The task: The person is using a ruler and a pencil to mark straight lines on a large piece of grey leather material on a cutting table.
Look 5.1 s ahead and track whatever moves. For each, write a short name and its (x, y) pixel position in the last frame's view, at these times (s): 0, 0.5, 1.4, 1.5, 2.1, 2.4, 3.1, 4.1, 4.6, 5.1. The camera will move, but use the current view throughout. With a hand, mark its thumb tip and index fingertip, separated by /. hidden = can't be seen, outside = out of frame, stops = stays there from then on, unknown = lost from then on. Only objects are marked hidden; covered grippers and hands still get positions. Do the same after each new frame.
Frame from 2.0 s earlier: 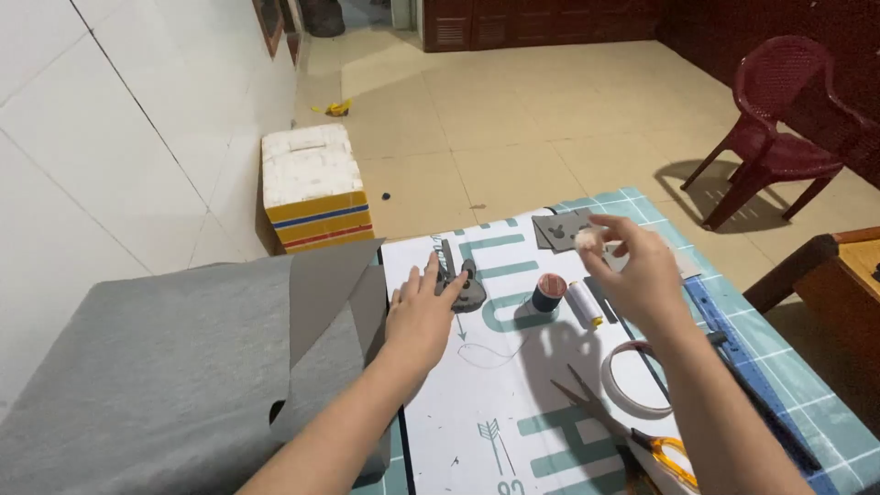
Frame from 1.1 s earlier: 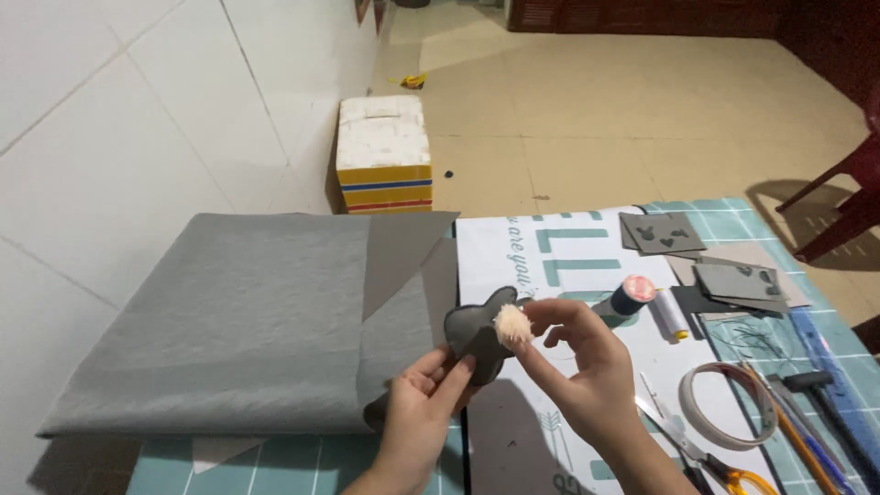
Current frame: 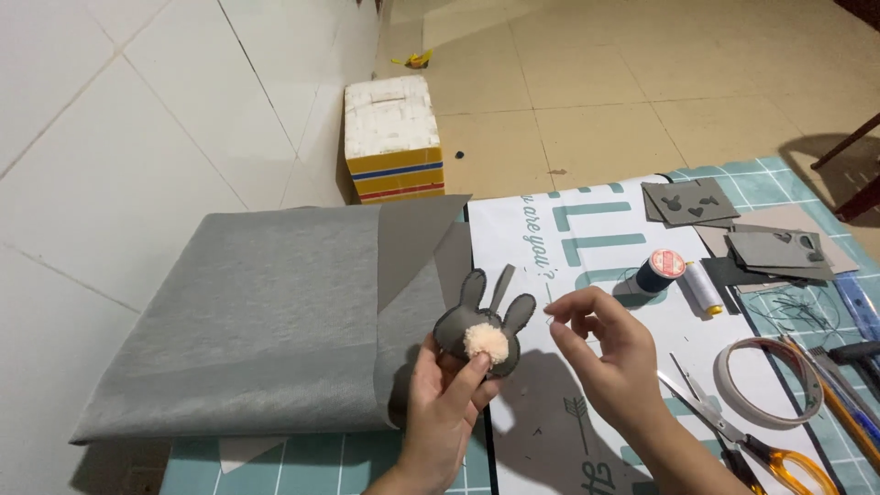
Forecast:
grey leather bunny charm: (480, 331) (474, 337) (493, 351) (492, 349) (490, 368) (485, 373) (497, 354) (497, 327) (496, 330) (499, 336)
cream fluffy pom-pom: (485, 344) (494, 350) (523, 338) (524, 338) (524, 355) (521, 356) (519, 342) hidden hidden hidden
left hand: (481, 353)/(465, 322) (497, 376)/(468, 329) (475, 351)/(471, 305) (506, 371)/(475, 304) (508, 383)/(481, 325) (495, 372)/(479, 319) (495, 370)/(464, 328) (483, 346)/(496, 341) (482, 349)/(494, 339) (479, 345)/(490, 347)
right hand: (557, 322)/(552, 319) (508, 370)/(504, 347) (530, 359)/(524, 328) (530, 359)/(526, 334) (529, 370)/(520, 351) (540, 365)/(533, 345) (511, 401)/(508, 343) (515, 347)/(506, 333) (521, 338)/(523, 343) (526, 335)/(516, 338)

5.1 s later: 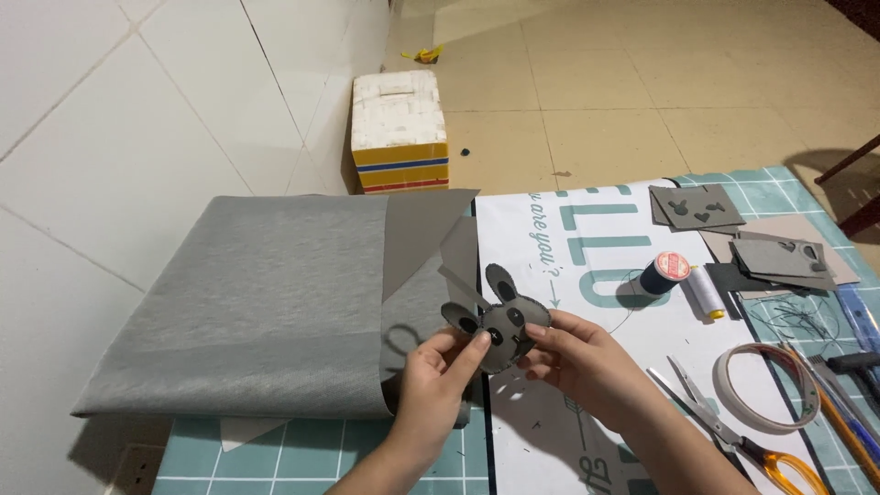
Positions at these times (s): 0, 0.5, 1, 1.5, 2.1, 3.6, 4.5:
grey leather bunny charm: (505, 329) (513, 338) (511, 366) (521, 372) (567, 318) (598, 242) (598, 242)
cream fluffy pom-pom: hidden (520, 314) (718, 201) (687, 244) stops
left hand: (486, 336)/(495, 339) (471, 336)/(478, 301) (491, 342)/(487, 344) (500, 348)/(502, 346) (443, 324)/(493, 326) (360, 401)/(355, 411) (254, 354)/(258, 331)
right hand: (531, 329)/(521, 332) (527, 356)/(525, 330) (715, 210)/(736, 198) (738, 210)/(717, 222) (613, 302)/(603, 305) (736, 361)/(730, 356) (571, 488)/(565, 484)

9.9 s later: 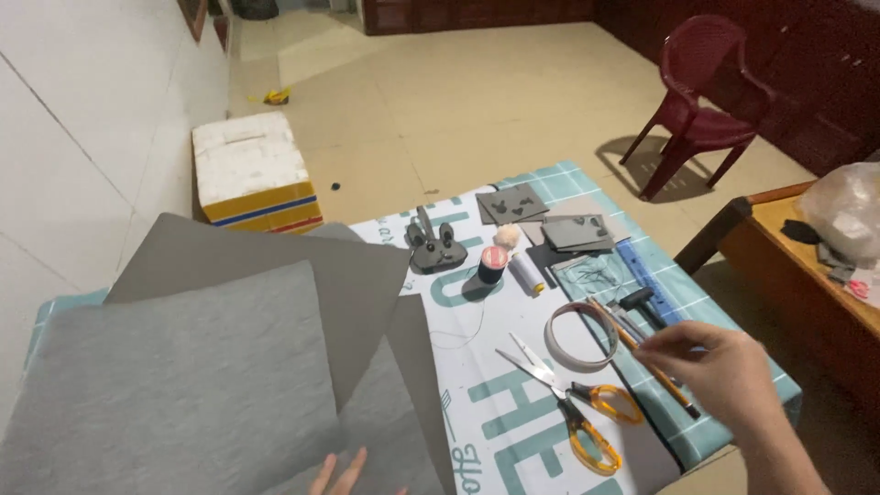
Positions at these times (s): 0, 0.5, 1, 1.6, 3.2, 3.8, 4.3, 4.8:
blue plastic ruler: (652, 294) (652, 294) (652, 294) (652, 294) (652, 294) (652, 294) (691, 310) (701, 289)
left hand: (406, 487)/outside (394, 474)/(391, 467) (397, 481)/(393, 462) (452, 433)/(471, 406) (430, 436)/(417, 444) unknown
right hand: (636, 358)/(645, 356) (661, 316)/(656, 309) (638, 337)/(634, 317) (491, 440)/(500, 397) (521, 411)/(532, 387) (663, 323)/(681, 332) (680, 319)/(689, 319) (698, 300)/(703, 287)

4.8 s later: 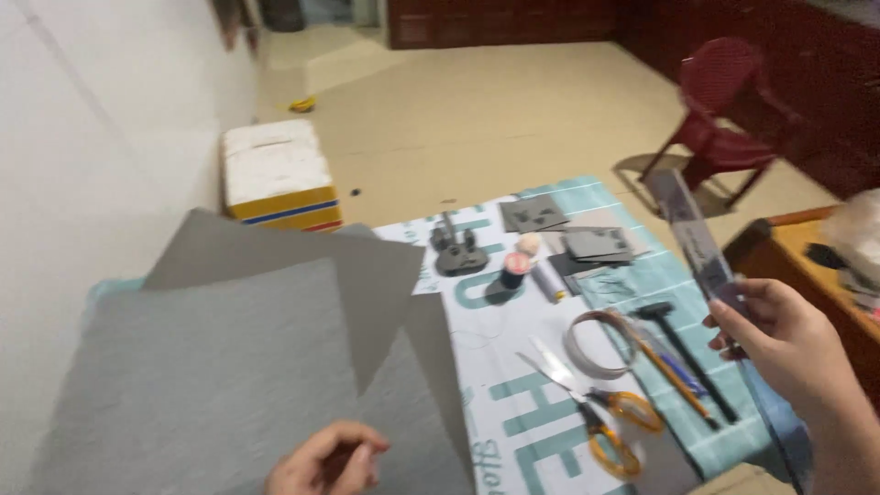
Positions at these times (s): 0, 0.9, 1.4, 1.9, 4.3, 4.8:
large grey leather sheet: (254, 368) (254, 368) (238, 401) hidden hidden (210, 435)
blue plastic ruler: (722, 296) (405, 394) (409, 380) (410, 389) (449, 342) (513, 390)
right hand: (716, 313)/(722, 301) (403, 384)/(408, 347) (412, 407)/(426, 359) (411, 408)/(420, 366) (462, 343)/(464, 311) (517, 402)/(534, 367)

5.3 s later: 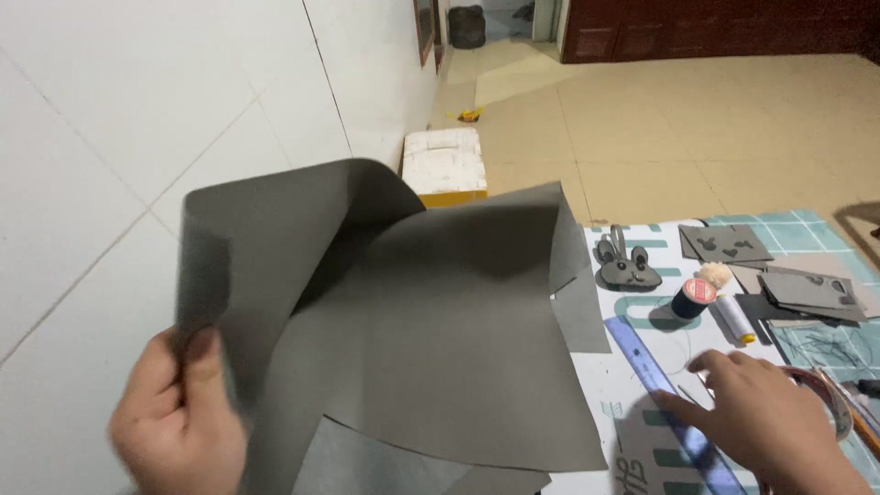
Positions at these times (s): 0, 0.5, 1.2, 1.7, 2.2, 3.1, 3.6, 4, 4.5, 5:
large grey leather sheet: (392, 330) (317, 311) (421, 372) (405, 346) (401, 354) (411, 369) (421, 352) stops
blue plastic ruler: (674, 407) (674, 407) (674, 407) (683, 417) (689, 435) (551, 396) (522, 384) (570, 411) (520, 384) (519, 367)
left hand: (204, 337)/(221, 340) (74, 343)/(95, 389) (505, 492)/(495, 415) outside/(480, 414) outside/(517, 424) outside/(518, 457) (536, 456)/(516, 391) (564, 437)/(521, 382) (532, 420)/(522, 369) (536, 426)/(522, 361)
right hand: (649, 390)/(690, 372) (507, 295)/(511, 296) (622, 378)/(624, 375) (693, 479)/(718, 434) outside/(728, 481) (570, 410)/(567, 400) (524, 381)/(533, 383) (594, 444)/(569, 396) (575, 401)/(563, 360) (865, 434)/(875, 430)

